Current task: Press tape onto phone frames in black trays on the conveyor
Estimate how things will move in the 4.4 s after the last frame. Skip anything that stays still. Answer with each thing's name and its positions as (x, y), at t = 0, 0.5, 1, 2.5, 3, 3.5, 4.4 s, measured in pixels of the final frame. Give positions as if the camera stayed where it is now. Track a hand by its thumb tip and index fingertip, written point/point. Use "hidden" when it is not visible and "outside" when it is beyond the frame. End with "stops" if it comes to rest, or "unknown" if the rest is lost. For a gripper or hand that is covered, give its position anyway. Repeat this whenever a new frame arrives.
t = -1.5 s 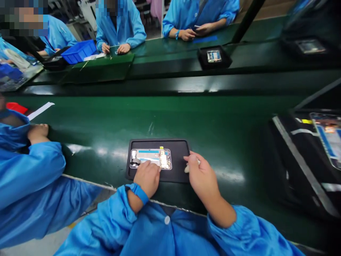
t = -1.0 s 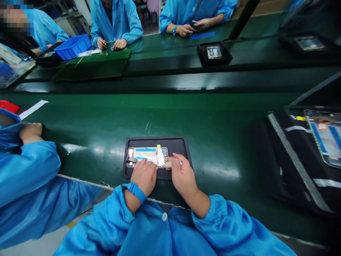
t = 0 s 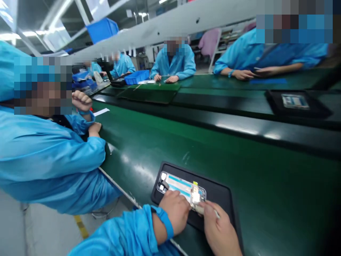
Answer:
black tray with phone frame: (193, 199) (189, 194) (193, 201) (211, 195) (202, 197) stops
cream-handled tweezers: (204, 210) (217, 210) (231, 210) (254, 218) (212, 205) (208, 203) (222, 210)
left hand: (188, 209)/(187, 210) (190, 214)/(187, 208) (163, 183)/(164, 184) (193, 198)/(193, 198) (193, 200)/(192, 199) (191, 200)/(192, 199) (193, 197)/(186, 197)

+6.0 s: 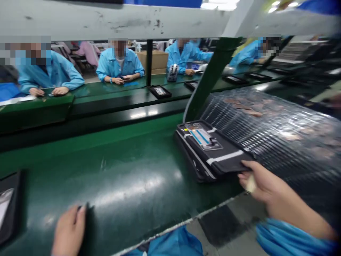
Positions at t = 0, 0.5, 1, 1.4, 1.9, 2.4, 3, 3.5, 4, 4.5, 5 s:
white-taped black tray with phone frame: hidden (164, 159) (133, 214) (129, 211) (128, 211) (129, 209) stops
cream-handled tweezers: hidden (176, 215) (161, 210) (153, 207) (155, 207) (156, 207) (160, 200) stops
left hand: (89, 211)/(87, 206) (149, 205)/(145, 190) (102, 220)/(104, 208) (95, 206)/(93, 199) (141, 218)/(141, 207) (145, 214)/(147, 206) (146, 210)/(148, 205) stops

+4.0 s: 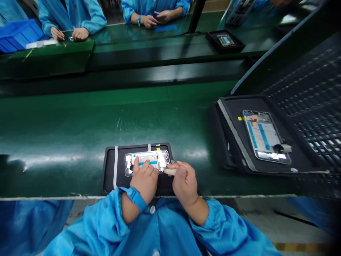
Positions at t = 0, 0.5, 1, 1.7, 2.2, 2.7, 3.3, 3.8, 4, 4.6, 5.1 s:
cream-handled tweezers: (171, 171) (171, 171) (170, 171) (173, 171) (164, 168) (175, 156) (172, 156) (174, 157) (165, 156) (161, 157) (159, 157)
left hand: (154, 174)/(158, 171) (154, 174)/(158, 170) (155, 174)/(158, 171) (155, 174)/(158, 171) (154, 175)/(157, 171) (152, 175)/(154, 169) (156, 158)/(157, 156) (153, 158)/(153, 159) (152, 159)/(154, 157) (152, 160)/(154, 157) (151, 162)/(155, 158)
right hand: (178, 168)/(175, 163) (178, 168)/(174, 164) (179, 168)/(175, 164) (182, 167)/(180, 163) (163, 169)/(162, 171) (168, 151)/(166, 149) (170, 154)/(169, 151) (184, 143)/(182, 139) (174, 147)/(172, 142) (167, 151)/(165, 147) (161, 151)/(159, 149)

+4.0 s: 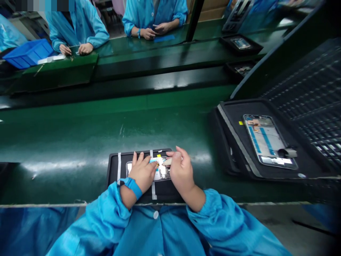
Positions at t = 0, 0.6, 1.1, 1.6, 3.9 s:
black tray with phone frame: (269, 140) (269, 140) (269, 140) (269, 140) (263, 134)
cream-handled tweezers: (168, 162) (163, 163) (162, 163) (164, 162) (317, 189)
left hand: (155, 166)/(157, 163) (155, 166)/(157, 163) (154, 169)/(158, 164) (152, 165)/(156, 165) (136, 166)/(136, 161)
right hand: (176, 153)/(174, 148) (169, 157)/(167, 153) (164, 157)/(161, 156) (169, 151)/(167, 149) (300, 160)/(304, 166)

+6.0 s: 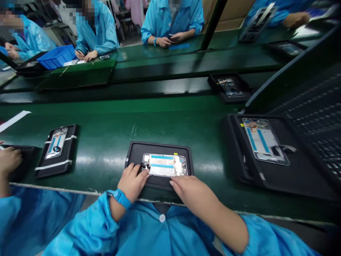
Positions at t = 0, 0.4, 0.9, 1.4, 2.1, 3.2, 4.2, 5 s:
cream-handled tweezers: hidden hidden (189, 185) (198, 183) (190, 175) (189, 172) (184, 170) (187, 169)
left hand: (146, 176)/(148, 170) (170, 189)/(173, 179) (172, 188)/(176, 181) (172, 179)/(173, 176) (174, 179)/(175, 178) (173, 178)/(174, 178) (173, 178)/(174, 178) (171, 160)/(170, 163)
right hand: (173, 182)/(172, 183) (177, 184)/(179, 194) (176, 182)/(181, 192) (195, 159)/(191, 162) (202, 173)/(199, 167) (197, 165)/(192, 164) (184, 169)/(180, 170) (198, 159)/(194, 157)

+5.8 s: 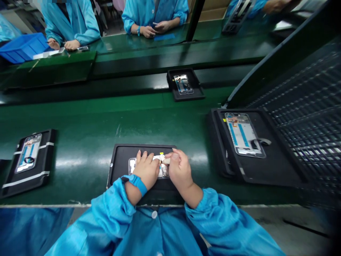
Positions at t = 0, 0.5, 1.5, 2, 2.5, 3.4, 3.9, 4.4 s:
black tray with phone frame: (146, 167) (146, 169) (146, 169) (112, 146) (22, 163) (23, 155) stops
black tray with phone frame: (185, 85) (185, 85) (185, 85) (185, 85) (185, 85) (158, 83) (148, 93) (126, 177)
cream-handled tweezers: (166, 161) (165, 161) (171, 160) (174, 161) (177, 162) hidden hidden hidden
left hand: (159, 163)/(158, 161) (155, 162)/(159, 162) (121, 182)/(118, 173) (96, 180)/(98, 175) (49, 176)/(46, 170) (116, 160)/(114, 155) (114, 158)/(113, 153) (105, 174)/(95, 167)
right hand: (174, 155)/(172, 150) (168, 152)/(165, 151) (183, 148)/(180, 147) unknown

